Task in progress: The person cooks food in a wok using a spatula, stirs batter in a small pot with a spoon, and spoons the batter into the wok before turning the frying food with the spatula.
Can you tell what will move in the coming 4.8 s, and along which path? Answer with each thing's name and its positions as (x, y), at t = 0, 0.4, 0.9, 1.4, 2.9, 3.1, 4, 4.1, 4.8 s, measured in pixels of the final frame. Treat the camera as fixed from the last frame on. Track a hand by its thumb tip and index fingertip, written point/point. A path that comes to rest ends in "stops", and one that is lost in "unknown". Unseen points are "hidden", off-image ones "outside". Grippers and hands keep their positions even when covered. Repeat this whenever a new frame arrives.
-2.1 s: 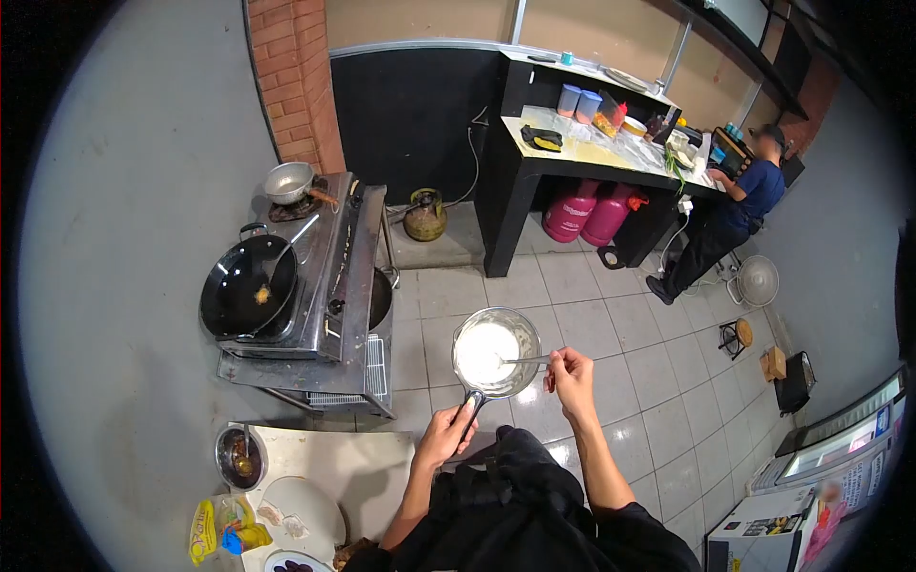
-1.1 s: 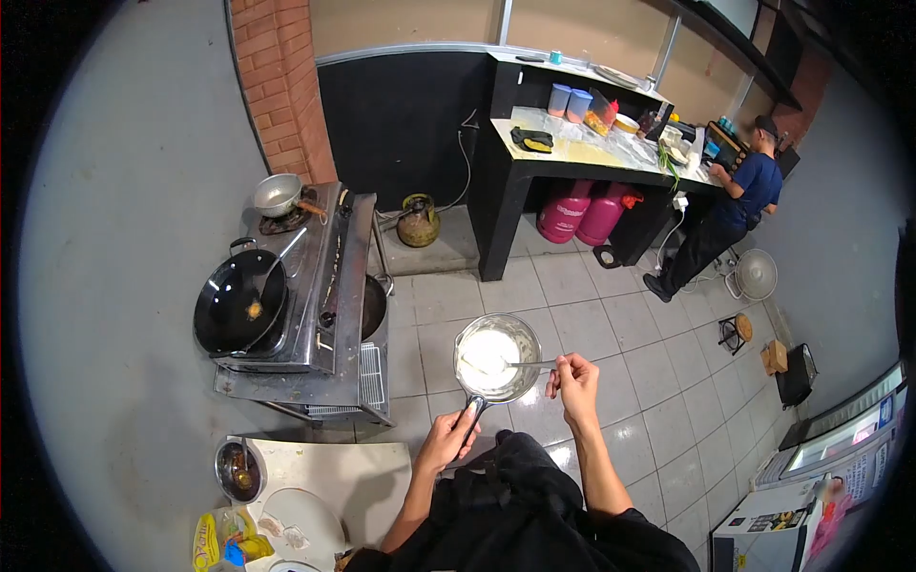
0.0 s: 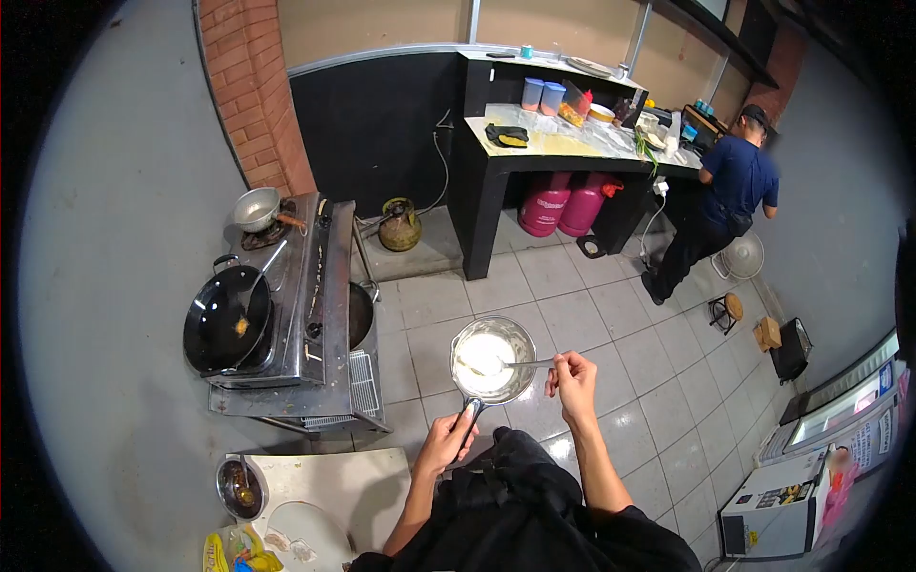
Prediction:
steel saucepan of batter with black handle: (492, 362) (492, 362) (485, 358) hidden (302, 465) (289, 482) (300, 513) (300, 507) (298, 482)
metal spoon: (528, 363) (526, 362) (521, 359) (485, 287) (293, 440) (277, 457) (284, 483) (278, 478) (303, 455)
white batter-coated food piece: hidden hidden hidden hidden (268, 482) (268, 482) (268, 482) (268, 482) (291, 495)
right hand: (557, 355)/(554, 369) (556, 353)/(553, 369) (552, 351)/(548, 365) (518, 273)/(513, 281) (290, 406)/(291, 414) (270, 423)/(272, 432) (272, 436)/(275, 448) (272, 430)/(272, 441) (290, 416)/(295, 427)

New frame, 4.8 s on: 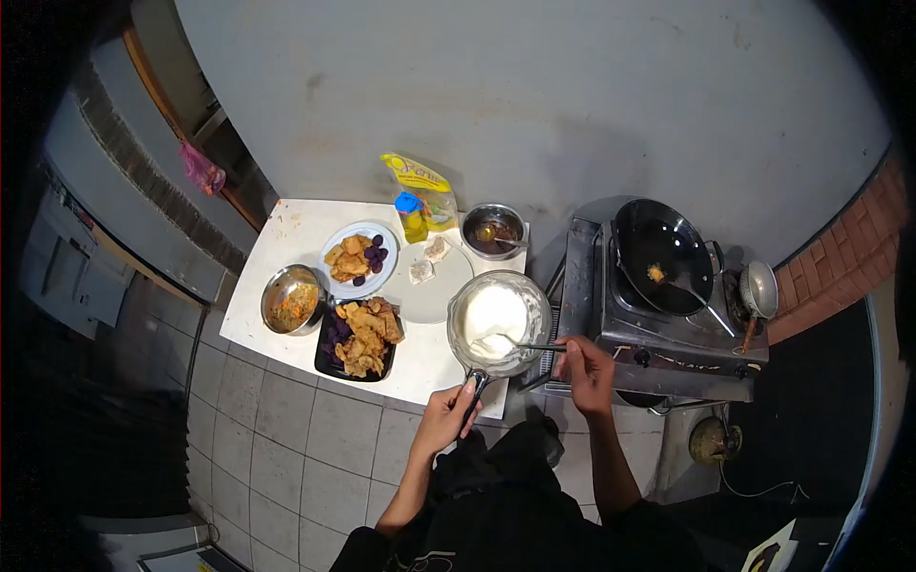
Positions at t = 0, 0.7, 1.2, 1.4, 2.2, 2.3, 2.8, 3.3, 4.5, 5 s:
steel saucepan of batter with black handle: (498, 326) (500, 329) (579, 331) (601, 327) (653, 312) (649, 313) (632, 323) (627, 327) (655, 333) (647, 350)
metal spoon: (527, 346) (540, 345) (622, 351) (654, 334) (729, 271) (722, 254) (683, 234) (689, 236) (713, 247) (697, 342)
white batter-coated food piece: (490, 346) (500, 335) (598, 333) (631, 317) (704, 262) (698, 247) (661, 240) (661, 251) (651, 256) (651, 256)
left hand: (472, 384)/(478, 410) (476, 385)/(481, 412) (548, 379)/(548, 409) (575, 374)/(574, 404) (644, 360)/(645, 387) (641, 362)/(642, 388) (633, 376)/(635, 401) (629, 381)/(631, 405) (650, 380)/(649, 407) (635, 402)/(633, 428)
right hand: (571, 345)/(558, 345) (593, 346)/(575, 348) (669, 363)/(653, 364) (700, 343)/(683, 344) (759, 273)/(750, 272) (752, 256)/(743, 256) (699, 226)/(692, 230) (707, 234)/(700, 233) (743, 258)/(734, 257) (727, 344)/(715, 342)

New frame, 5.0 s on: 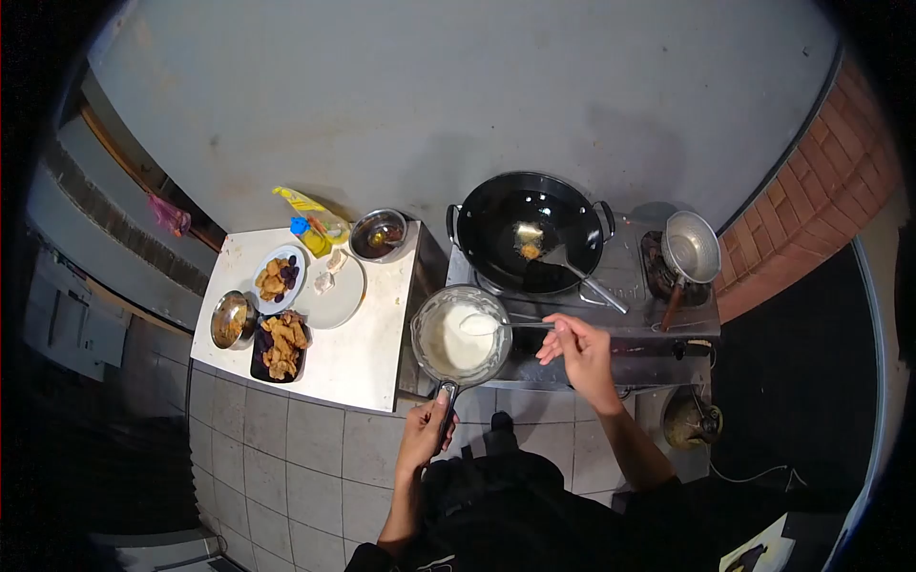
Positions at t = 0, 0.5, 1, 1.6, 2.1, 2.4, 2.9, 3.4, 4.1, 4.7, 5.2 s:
steel saucepan of batter with black handle: (461, 337) (479, 432) (590, 563) outside hidden hidden hidden outside (600, 523) (384, 386) (363, 309)
metal spoon: (508, 325) (504, 435) (580, 532) outside outside outside outside outside (589, 513) (392, 316) (392, 316)
slotted metal spatula: (585, 279) (585, 279) (585, 279) (585, 279) (585, 279) (585, 279) (585, 279) (585, 279) (585, 279) (585, 279) (583, 260)
left hand: (441, 395)/(454, 424) (434, 471)/(438, 492) outside outside unknown
right hand: (560, 324)/(544, 323) (502, 509)/(497, 501) outside unknown

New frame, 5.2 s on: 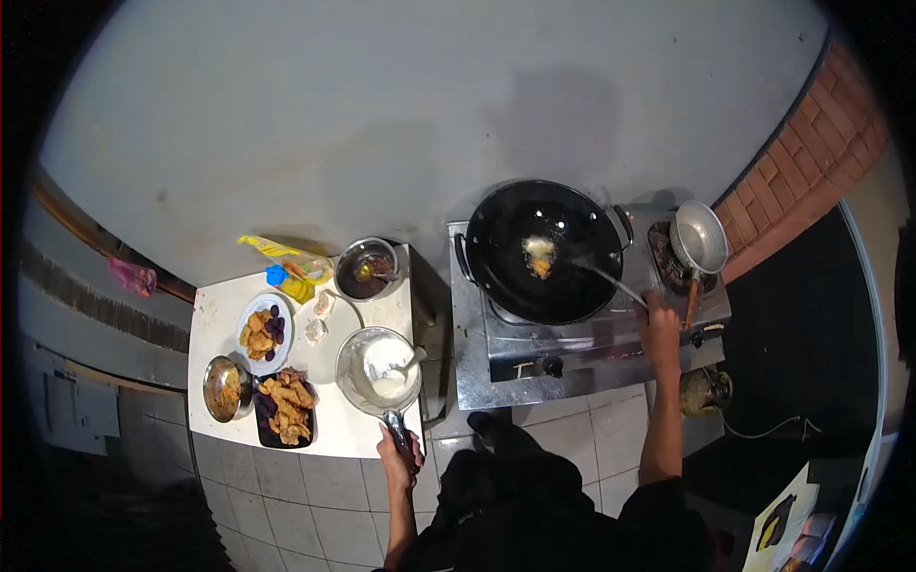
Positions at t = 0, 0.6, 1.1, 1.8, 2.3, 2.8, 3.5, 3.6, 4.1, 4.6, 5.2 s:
slotted metal spatula: (608, 277) (596, 261) (566, 253) (564, 282) (563, 295) (572, 292) (585, 277) (596, 272) (578, 289) (567, 299) (577, 299)
golden fried food piece: (541, 266) (541, 266) (528, 276) (510, 286) (513, 292) (525, 286) (541, 287) (541, 287) (535, 294) (530, 307) (542, 305)
left hand: (376, 426)/(413, 439) (389, 424)/(419, 438) (394, 432)/(421, 445) (394, 429)/(420, 442) (398, 423)/(425, 438) (402, 421)/(428, 435) stops
right hand: (639, 308)/(646, 297) (619, 263)/(627, 261) (583, 247)/(590, 246) (612, 277)/(601, 285) (611, 313)/(599, 311) (622, 307)/(607, 306) (627, 314)/(619, 307) (631, 308)/(624, 299) (616, 306)/(606, 303) (621, 300)/(607, 304) (636, 300)/(622, 302)

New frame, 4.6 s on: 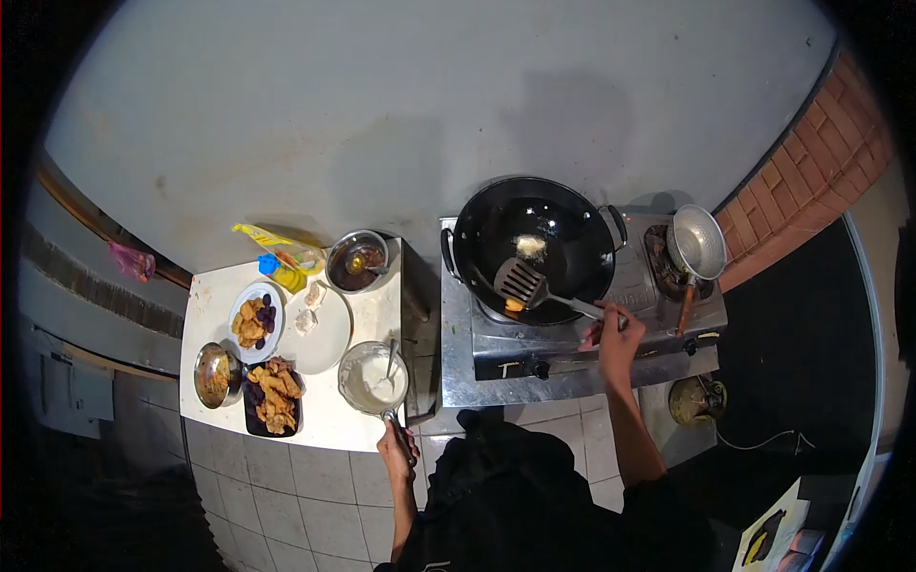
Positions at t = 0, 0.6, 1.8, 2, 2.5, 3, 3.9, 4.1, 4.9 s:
right hand: (609, 302)/(595, 305) (626, 303)/(610, 304) (596, 344)/(589, 333) (588, 353)/(584, 340) (587, 356)/(581, 342) (600, 325)/(589, 323) (607, 306)/(593, 307) (610, 306)/(597, 306) (597, 335)/(585, 334)

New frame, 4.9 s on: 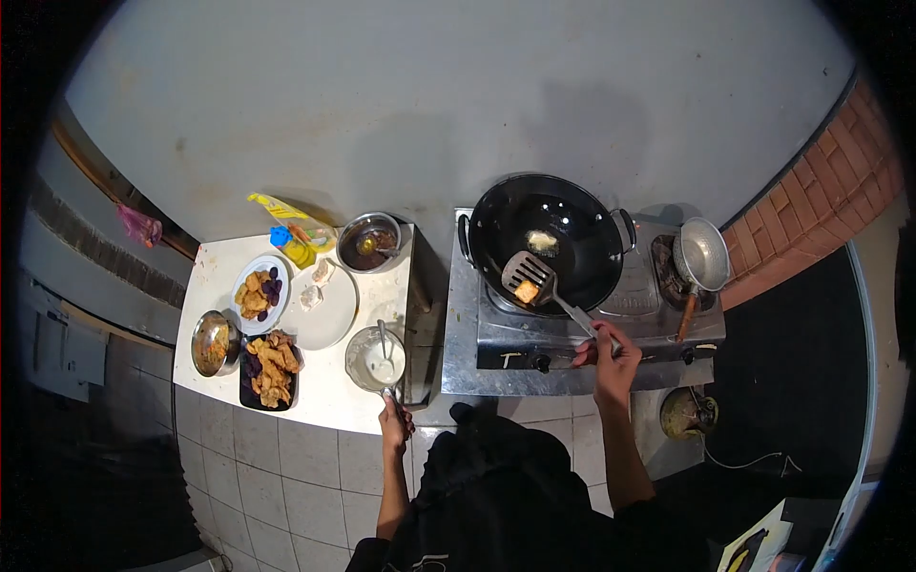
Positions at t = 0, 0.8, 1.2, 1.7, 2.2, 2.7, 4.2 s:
steel saucepan of batter with black handle: (375, 360) (375, 361) (375, 361) (373, 360) (366, 367) (356, 373) (357, 374)
slotted metal spatula: (561, 302) (562, 301) (558, 289) (536, 238) (384, 244) (278, 306) (236, 358)
golden fried food piece: (525, 290) (524, 289) (519, 280) (488, 233) (337, 258) (254, 319) (229, 363)
left hand: (385, 395)/(403, 412) (385, 394)/(402, 412) (384, 394)/(400, 412) (378, 395)/(396, 413) (369, 403)/(387, 422) (349, 408)/(366, 424) (342, 410)/(353, 428)
right hand: (603, 327)/(591, 326) (612, 312)/(597, 312) (619, 301)/(603, 297) (616, 237)/(596, 237) (453, 215)/(439, 223) (309, 285)/(304, 289) (245, 366)/(244, 363)

